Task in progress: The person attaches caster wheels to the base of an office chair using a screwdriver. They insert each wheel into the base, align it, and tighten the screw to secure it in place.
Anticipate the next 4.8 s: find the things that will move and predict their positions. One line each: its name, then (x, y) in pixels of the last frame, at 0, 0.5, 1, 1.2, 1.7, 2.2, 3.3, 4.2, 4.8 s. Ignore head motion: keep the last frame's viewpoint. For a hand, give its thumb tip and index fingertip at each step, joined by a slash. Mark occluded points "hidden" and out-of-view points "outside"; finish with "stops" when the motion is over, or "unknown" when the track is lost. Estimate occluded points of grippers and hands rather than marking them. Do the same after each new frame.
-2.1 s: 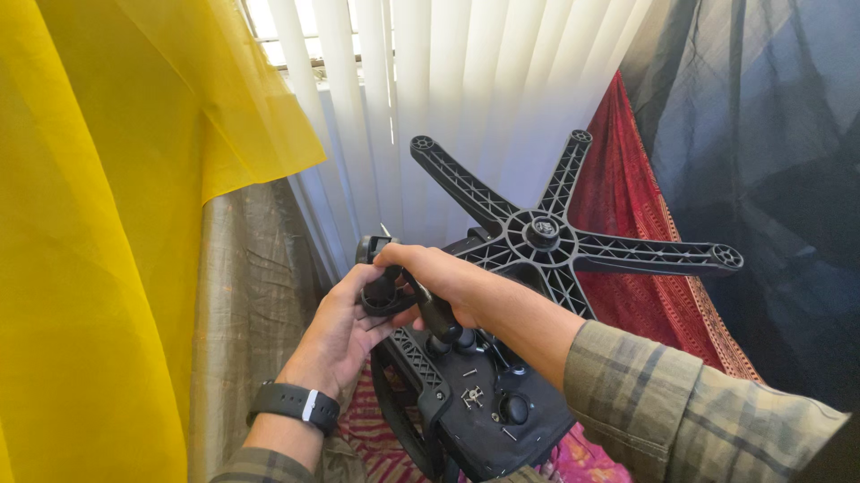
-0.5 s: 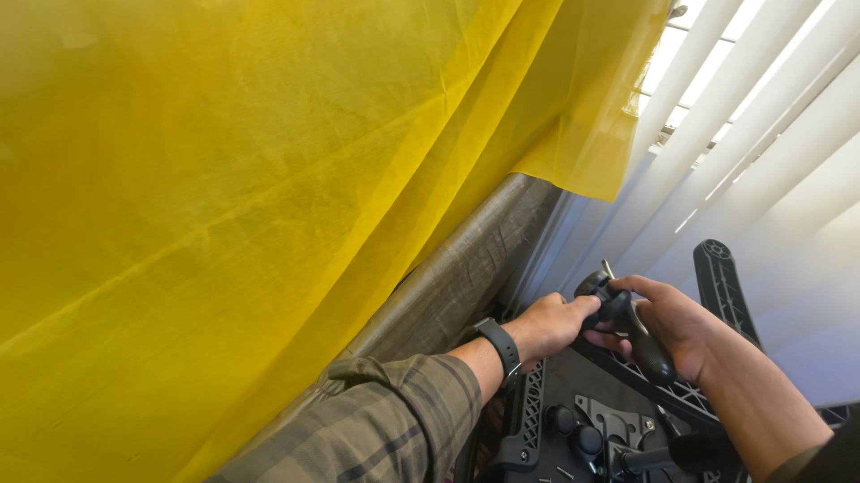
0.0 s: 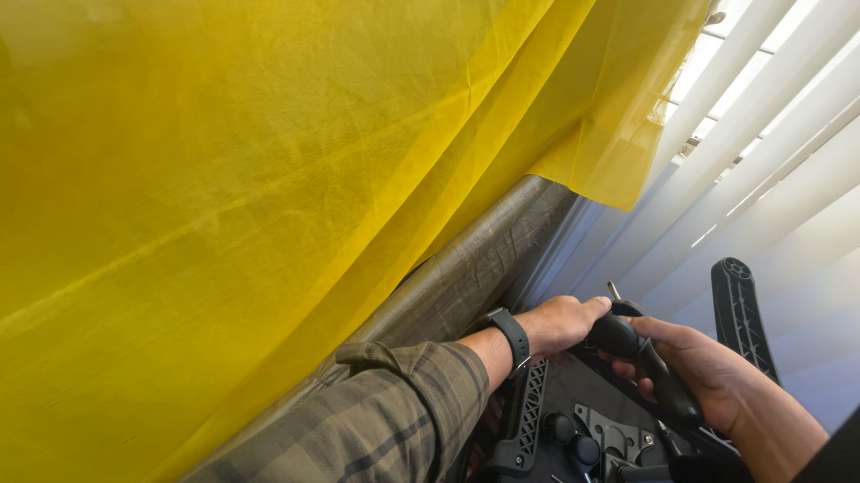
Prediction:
black-handled screwdriver: (653, 364) (654, 381) (654, 396) (641, 401) (626, 391) (621, 388) (628, 438) stops
black twin caster wheel: (615, 330) (625, 338) (618, 345) (615, 345) (615, 339) (612, 340) (615, 377) stops
black five-legged chair base: hidden hidden hidden (786, 454) (796, 446) (814, 453) (796, 435) (798, 423) (803, 427)
left hand: (607, 298)/(607, 330) (612, 314)/(603, 335) (610, 321)/(593, 350) (605, 321)/(590, 346) (603, 314)/(601, 340) (606, 315)/(598, 342) (605, 351)/(584, 377) (597, 358)/(582, 380) (603, 353)/(577, 381)
right hand: (630, 321)/(614, 338) (626, 320)/(611, 345) (623, 336)/(611, 383) (629, 339)/(614, 382) (621, 330)/(610, 339) (620, 330)/(608, 328) (624, 371)/(606, 379) (618, 372)/(606, 386) (623, 368)/(605, 386)

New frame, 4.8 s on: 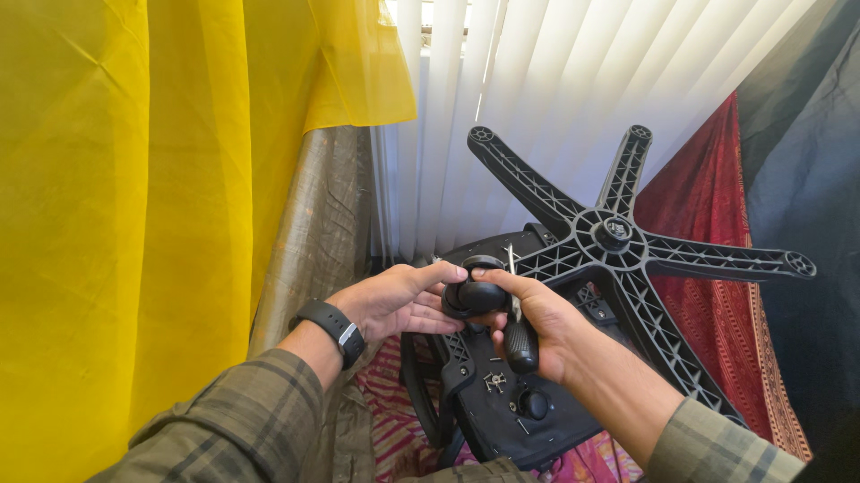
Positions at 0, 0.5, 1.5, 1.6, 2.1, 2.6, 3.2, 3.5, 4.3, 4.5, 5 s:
black-handled screwdriver: (517, 319) (519, 315) (517, 322) (517, 321) (533, 300) (519, 291) (521, 277) (552, 291) (550, 397) (546, 394) (566, 396)
black twin caster wheel: (478, 287) (479, 291) (482, 295) (481, 295) (467, 292) (452, 287) (464, 260) (459, 265) stops
left hand: (458, 270)/(459, 299) (462, 270)/(466, 303) (467, 283)/(467, 302) (463, 283)/(466, 300) (448, 255)/(453, 297) (402, 286)/(417, 299) (444, 285)/(438, 266) (446, 294)/(443, 269) (464, 301)/(441, 272) (460, 294)/(440, 266) (457, 291)/(430, 267)
right hand: (480, 270)/(478, 292) (485, 273)/(479, 290) (482, 276)/(478, 288) (481, 277)/(479, 289) (483, 291)/(497, 299) (483, 297)/(484, 307) (497, 287)/(491, 276) (528, 300)/(524, 293) (529, 396)/(528, 404) (521, 392)/(527, 403) (558, 399)/(563, 397)

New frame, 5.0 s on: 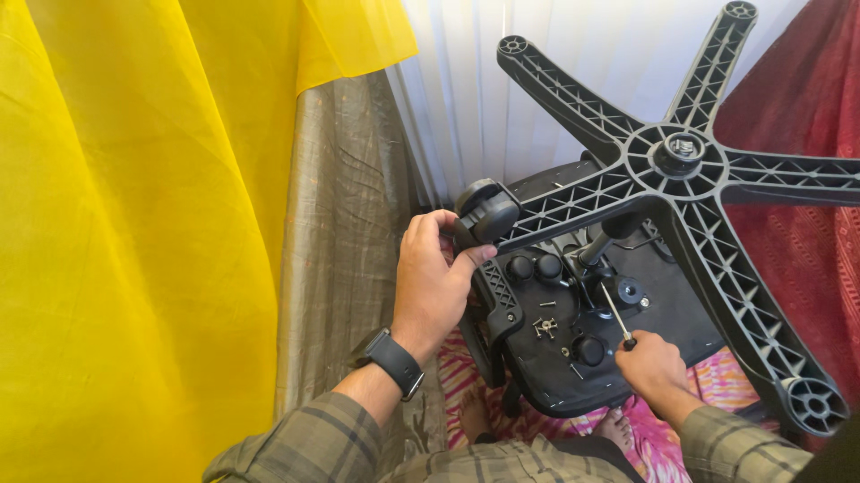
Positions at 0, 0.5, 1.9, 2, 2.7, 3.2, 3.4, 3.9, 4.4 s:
black-handled screwdriver: (630, 345) (604, 359) (600, 339) (593, 323) (596, 211) (598, 194) (598, 192) (607, 189) (577, 174)
black twin caster wheel: (488, 209) (488, 209) (488, 209) (488, 209) (456, 204) (446, 204) (445, 201) (441, 180) (455, 177)
black twin caster wheel: (587, 350) (595, 355) (510, 365) (496, 361) (524, 237) (533, 219) (529, 220) (529, 232) (496, 213)
black five-legged chair base: (676, 160) (705, 165) (642, 199) (650, 204) (672, 188) (667, 190) (667, 194) (649, 200) (650, 200)
left hand: (490, 249)/(458, 225) (489, 260)/(457, 226) (495, 268)/(454, 235) (494, 261)/(446, 233) (475, 240)/(427, 223) (472, 240)/(432, 233) (465, 236)/(431, 226) (450, 208)/(419, 199) (462, 216)/(420, 200)
right hand: (621, 347)/(626, 345) (586, 365)/(608, 336) (559, 351)/(569, 293) (550, 335)/(560, 271) (554, 203)/(553, 159) (554, 184)/(555, 146) (557, 181)/(552, 144) (578, 167)/(556, 163) (551, 150)/(528, 147)

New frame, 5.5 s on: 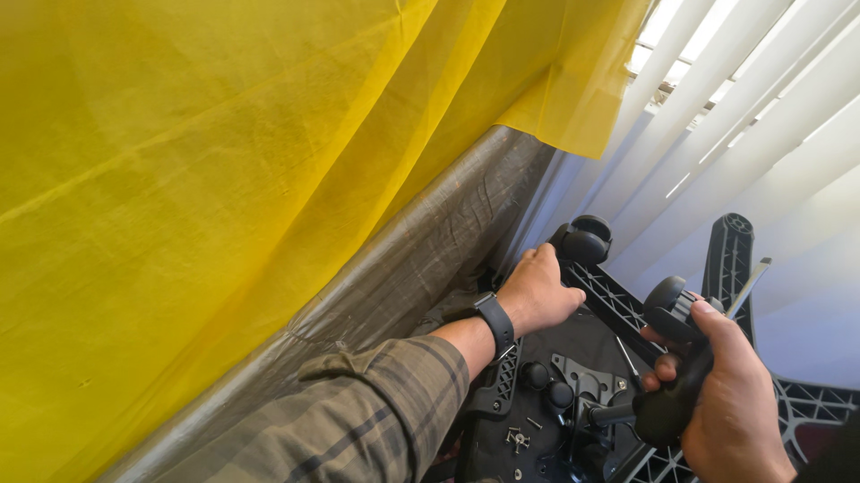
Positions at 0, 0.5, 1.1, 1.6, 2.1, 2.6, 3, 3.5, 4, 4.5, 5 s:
black-handled screwdriver: (707, 343) (837, 412) (823, 454) (823, 449) (674, 375) (625, 351) (628, 333) (615, 323) (628, 328) (634, 322) (635, 314)
black twin caster wheel: (676, 311) (813, 362) (790, 409) (784, 402) (648, 344) (599, 316) (598, 305) (581, 308) (585, 297) (584, 305) (590, 310)
black five-legged chair base: (732, 396) (748, 381) (743, 367) (758, 366) (772, 371) (763, 374) (778, 377) (791, 386) (801, 392) (800, 410) (817, 425)
left hand: (582, 293)/(549, 256) (580, 317)/(558, 290) outside (600, 454)/(587, 446) (574, 330)/(563, 341) (549, 306)/(553, 324) (565, 274)/(562, 310) (598, 278)/(582, 303) (602, 270)/(595, 289) (591, 278)/(564, 312) (586, 289)/(571, 320)
right hand: (706, 307)/(676, 297) outside/(820, 357) (846, 415)/(790, 395) (844, 408)/(785, 383) (697, 341)/(639, 347) (638, 309)/(600, 322) (633, 291)/(596, 297) (611, 273)/(588, 303) (607, 285)/(591, 294) (604, 286)/(593, 292) (599, 292)/(590, 296)

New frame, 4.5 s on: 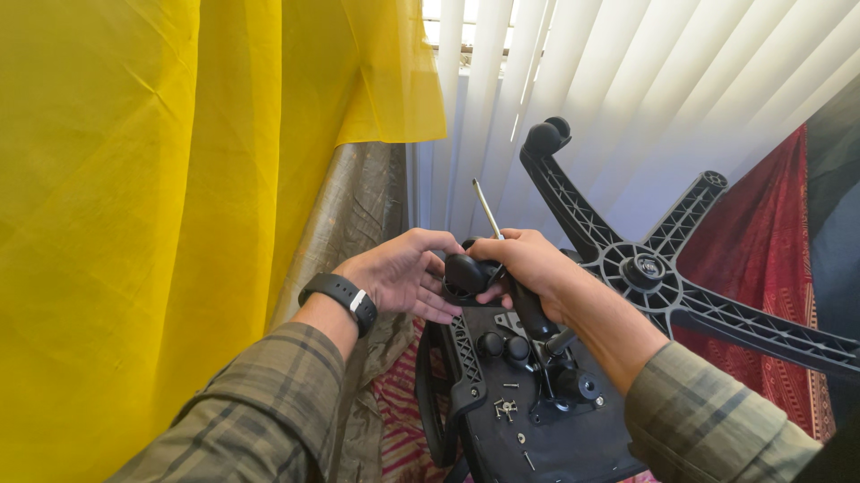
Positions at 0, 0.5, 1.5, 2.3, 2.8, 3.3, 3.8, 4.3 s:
black-handled screwdriver: (512, 266) (510, 259) (523, 264) (519, 271) (517, 285) (510, 282) (505, 283) (500, 283)
black twin caster wheel: (469, 272) (475, 274) (486, 265) (486, 273) (487, 277) (482, 278) (477, 288) (473, 288)
black five-legged chair base: (640, 275) (653, 280) (626, 291) (629, 291) (638, 297) (631, 286) (629, 292) (634, 282)
left hand: (459, 248)/(462, 285) (459, 259)/(468, 290) (468, 261)/(466, 290) (466, 270)/(471, 290) (469, 276)/(477, 287) (467, 275)/(474, 284) (465, 283)/(469, 286) (458, 282)/(465, 284)
right hand: (473, 249)/(472, 256) (472, 256)/(471, 262) (477, 247)/(480, 271) (478, 258)/(480, 276) (484, 261)/(479, 279) (479, 266)/(470, 285) (475, 273)/(472, 290) (473, 272)/(464, 291)

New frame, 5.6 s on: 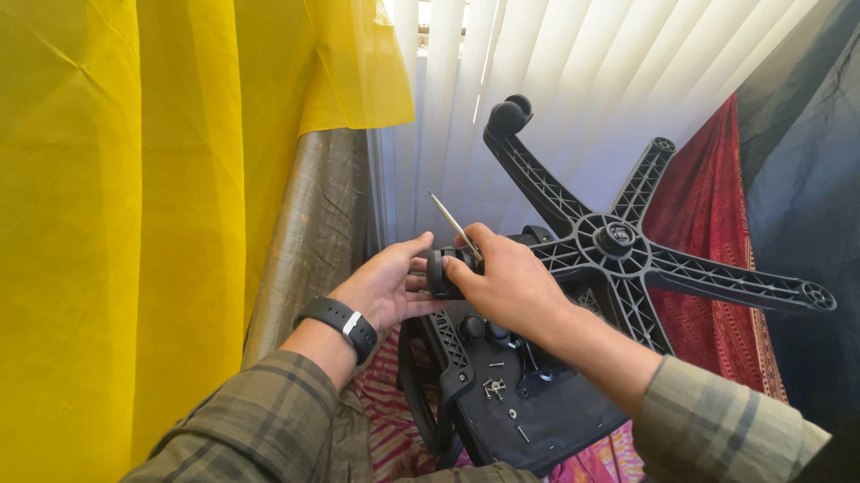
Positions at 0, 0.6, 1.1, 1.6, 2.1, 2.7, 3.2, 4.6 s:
black-handled screwdriver: (481, 263) (495, 259) (474, 267) (502, 277) (549, 198) (524, 144) (516, 141) (514, 138)
black twin caster wheel: (511, 115) (511, 115) (511, 115) (511, 115) (511, 115) (505, 122) (505, 124) (500, 134)
black twin caster wheel: (450, 272) (441, 267) (445, 260) (473, 266) (485, 268) (467, 301) stops
black five-legged chair base: (613, 243) (615, 239) (623, 236) (654, 240) (648, 257) stops
left hand: (428, 233)/(441, 263) (442, 239)/(444, 248) (439, 242)/(440, 249) (435, 231)/(451, 259) (444, 226)/(452, 256) (457, 192)/(456, 206) (446, 152)/(442, 146) (486, 121)/(488, 132)
right hand: (446, 262)/(466, 244) (451, 275)/(463, 239) (441, 286)/(449, 234) (461, 304)/(473, 254) (509, 197)/(517, 200) (492, 150)/(514, 129) (487, 158)/(520, 105) (487, 133)/(488, 136)

